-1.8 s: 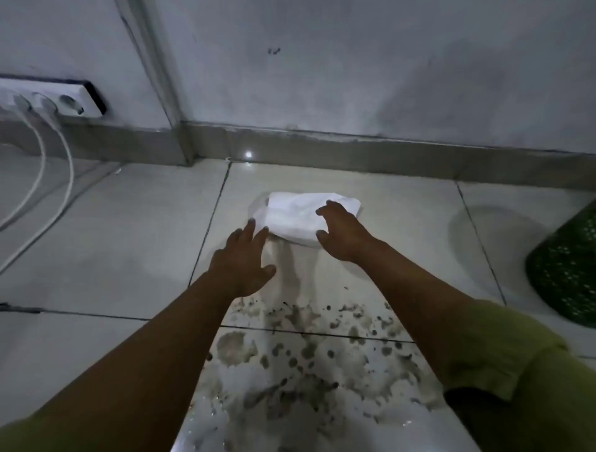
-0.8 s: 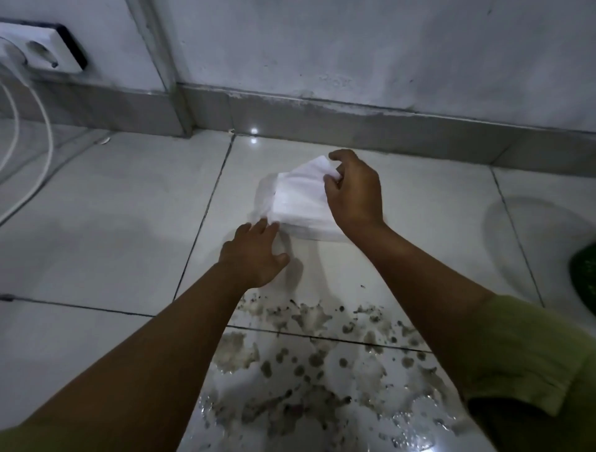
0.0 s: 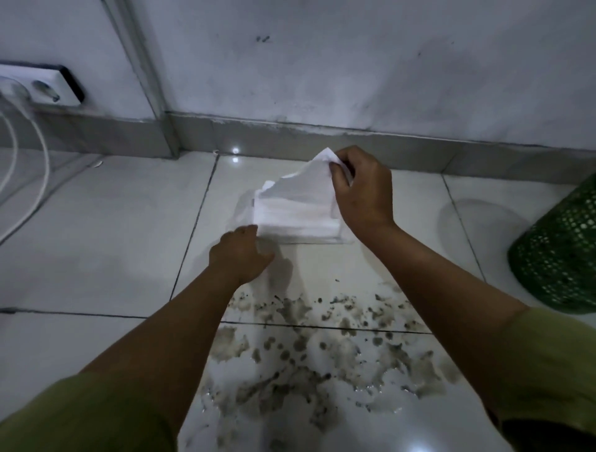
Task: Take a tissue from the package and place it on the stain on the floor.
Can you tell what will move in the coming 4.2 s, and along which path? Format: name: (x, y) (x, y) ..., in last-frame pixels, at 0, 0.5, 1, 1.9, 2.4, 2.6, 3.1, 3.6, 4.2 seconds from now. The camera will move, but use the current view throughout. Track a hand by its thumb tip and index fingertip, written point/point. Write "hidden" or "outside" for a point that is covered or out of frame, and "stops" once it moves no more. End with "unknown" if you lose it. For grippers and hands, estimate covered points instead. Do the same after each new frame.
white tissue: (305, 185) (365, 236) (448, 225) (480, 339) (471, 348) (467, 344) stops
left hand: (276, 250)/(255, 225) (316, 201)/(311, 196) (388, 222)/(396, 220) (427, 362)/(433, 355) (433, 355)/(416, 314) (439, 362)/(414, 319) (433, 359)/(410, 326) (407, 341)/(398, 302) (310, 252)/(303, 227)
right hand: (335, 160)/(334, 165) (387, 174)/(384, 178) (476, 212)/(472, 214) (488, 361)/(495, 361) (447, 343)/(451, 304) (451, 359)/(443, 311) (444, 357)/(431, 317) (433, 321)/(427, 291) (345, 266)/(344, 237)

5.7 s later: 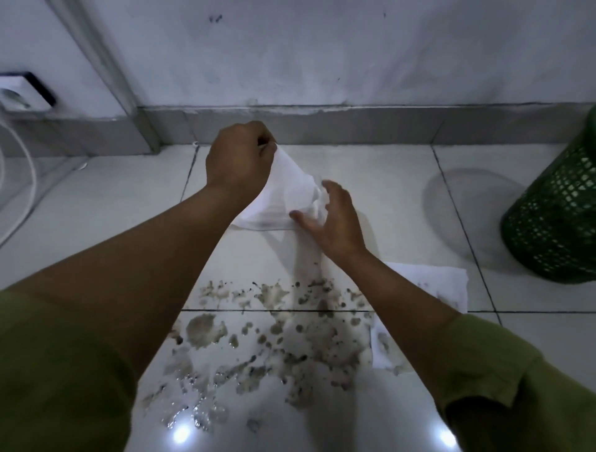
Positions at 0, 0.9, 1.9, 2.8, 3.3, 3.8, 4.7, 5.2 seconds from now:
white tissue: (279, 186) (360, 249) (354, 313) (351, 308) (336, 306) stops
white tissue: hidden (274, 204) (274, 204) (274, 204) (274, 204) (274, 204) (273, 169) (340, 235)
left hand: (269, 139)/(270, 140) (333, 256)/(331, 253) (342, 305)/(327, 269) (339, 314)/(324, 277) (262, 250)/(239, 221) (251, 242)/(224, 213) (251, 242)/(227, 218) (314, 228)/(318, 227)
right hand: (290, 210)/(322, 180) (369, 267)/(387, 241) (351, 312)/(360, 268) (352, 313)/(355, 278) (313, 235)/(312, 216) (301, 236)/(290, 210) (316, 171)/(307, 162) (384, 234)/(367, 232)

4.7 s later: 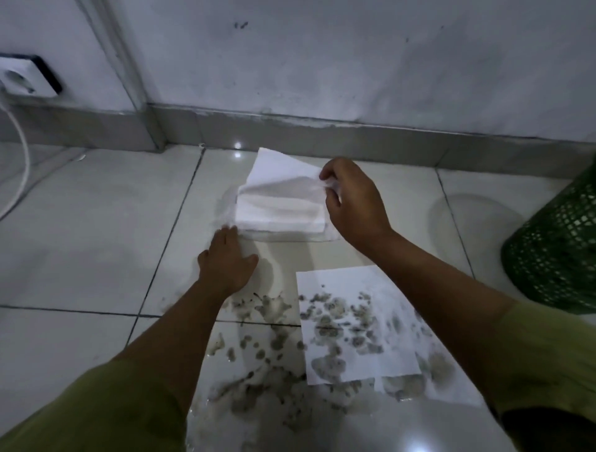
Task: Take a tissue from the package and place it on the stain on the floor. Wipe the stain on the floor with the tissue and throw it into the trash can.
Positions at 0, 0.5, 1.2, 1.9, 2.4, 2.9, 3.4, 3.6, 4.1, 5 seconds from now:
white tissue: (426, 359) (426, 359) (426, 359) (426, 359) (426, 359) (426, 359) (462, 327) (448, 307) hidden hidden
white tissue: (287, 179) (350, 251) (373, 338) (368, 333) (366, 333) (371, 334) (367, 335) (363, 334) (342, 329) (357, 349)
left hand: (255, 252)/(232, 224) (326, 242)/(331, 242) (350, 342)/(317, 293) (370, 338)/(347, 309) (361, 340)/(344, 306) (368, 346)/(346, 302) (332, 330)/(318, 292) (328, 328)/(314, 295) (328, 325)/(315, 298) (342, 368)/(340, 339)
right hand: (332, 185)/(324, 176) (397, 255)/(381, 251) (426, 382)/(417, 366) (380, 342)/(385, 305) (378, 341)/(382, 303) (387, 346)/(398, 318) (403, 342)/(446, 320) (392, 324)/(431, 303) (350, 312)/(368, 276) (376, 380)/(373, 326)

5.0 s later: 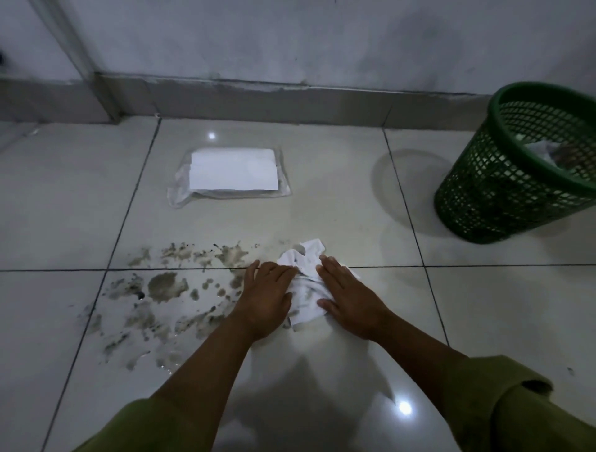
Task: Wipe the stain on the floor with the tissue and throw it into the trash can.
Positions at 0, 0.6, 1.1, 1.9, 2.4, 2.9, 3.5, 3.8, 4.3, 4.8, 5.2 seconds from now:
white tissue: (305, 282) (287, 282) (354, 274) (316, 301) (369, 242) (330, 218) (328, 274) (334, 291) (300, 298) (308, 316) (304, 307)
left hand: (289, 295)/(291, 276) (257, 297)/(255, 274) (268, 304)/(268, 275) (275, 293)/(274, 266) (280, 294)/(278, 275) (278, 294)/(276, 276) (273, 302)/(274, 272) (260, 306)/(260, 274) (246, 315)/(249, 280) (321, 341)/(320, 300) (303, 339)/(304, 309)
right hand: (316, 299)/(319, 263) (297, 306)/(284, 280) (361, 290)/(355, 269) (338, 325)/(316, 298) (375, 271)/(371, 238) (337, 247)/(324, 214) (350, 308)/(325, 273) (332, 318)/(328, 285) (302, 338)/(294, 306) (375, 302)/(379, 277) (376, 311)/(387, 281)

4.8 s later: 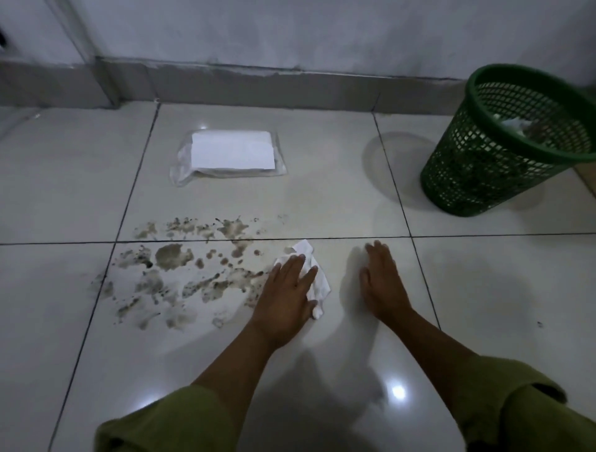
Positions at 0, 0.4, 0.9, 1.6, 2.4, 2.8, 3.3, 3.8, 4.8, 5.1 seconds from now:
white tissue: (304, 278) (299, 273) (305, 277) (344, 251) (293, 244) (345, 244) (318, 214) (269, 212) (276, 280) (272, 280)
left hand: (316, 297)/(314, 265) (300, 300)/(300, 276) (312, 309)/(312, 281) (347, 277)/(347, 257) (307, 272)/(298, 254) (350, 269)/(353, 251) (326, 231)/(328, 211) (280, 229)/(277, 211) (275, 308)/(284, 283) (264, 309)/(278, 282)
right hand: (364, 265)/(369, 245) (365, 273)/(376, 249) (365, 270)/(377, 244) (375, 260)/(382, 240) (375, 255)/(384, 237) (378, 254)/(388, 236) (345, 237)/(355, 217) (342, 239)/(353, 219) (334, 253)/(348, 232) (327, 261)/(339, 240)

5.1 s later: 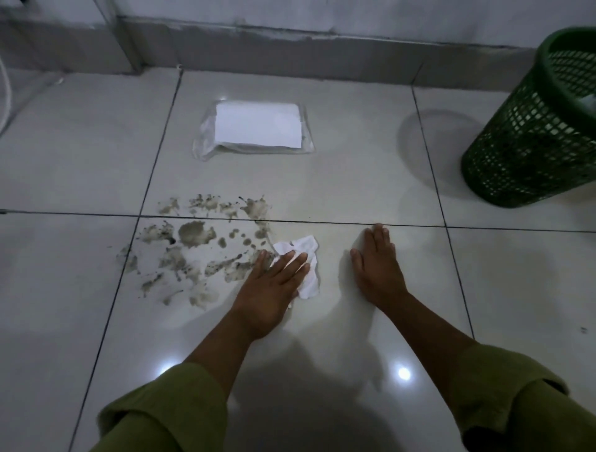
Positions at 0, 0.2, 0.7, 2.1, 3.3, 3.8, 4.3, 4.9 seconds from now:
white tissue: (297, 264) (295, 267) (292, 254) (269, 209) (250, 265) (231, 259) (220, 276) (250, 271)
left hand: (288, 293)/(303, 267) (284, 293)/(293, 274) (191, 303)/(175, 272) (185, 289)/(175, 258) (188, 290)/(180, 259) (190, 291)/(182, 265) (189, 293)/(183, 262) (179, 304)/(182, 263)
right hand: (355, 248)/(369, 226) (330, 263)/(333, 245) (280, 287)/(283, 257) (241, 230)/(262, 204) (248, 297)/(249, 278) (228, 275)/(231, 262) (214, 283)/(211, 270) (257, 267)/(251, 260)

